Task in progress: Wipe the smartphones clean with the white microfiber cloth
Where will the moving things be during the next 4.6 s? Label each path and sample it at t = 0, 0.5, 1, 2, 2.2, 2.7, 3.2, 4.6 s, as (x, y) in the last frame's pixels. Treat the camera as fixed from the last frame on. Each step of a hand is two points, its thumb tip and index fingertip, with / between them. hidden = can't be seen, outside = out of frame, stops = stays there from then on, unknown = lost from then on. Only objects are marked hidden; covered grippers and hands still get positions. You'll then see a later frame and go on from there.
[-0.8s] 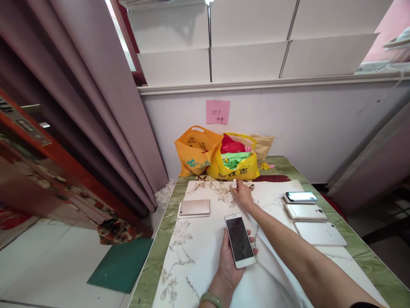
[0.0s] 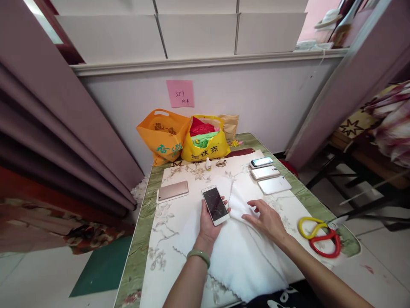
white smartphone with black screen: (215, 205) (214, 212) (218, 214) (236, 209) (227, 197) (231, 209) (233, 209) (231, 219)
white microfiber cloth: (236, 244) (241, 243) (244, 247) (251, 251) (249, 249) (246, 246) (246, 245) (241, 250)
left hand: (206, 199)/(218, 195) (204, 207)/(216, 201) (211, 206)/(222, 202) (227, 202)/(237, 198) (225, 202)/(236, 199) (230, 202)/(238, 200) (231, 200)/(240, 201) (229, 203)/(235, 200)
right hand: (245, 214)/(248, 205) (261, 208)/(260, 213) (265, 215)/(270, 212) (262, 209)/(261, 205) (252, 206)/(247, 204) (239, 226)/(229, 211) (241, 221)/(232, 206) (239, 221)/(233, 203)

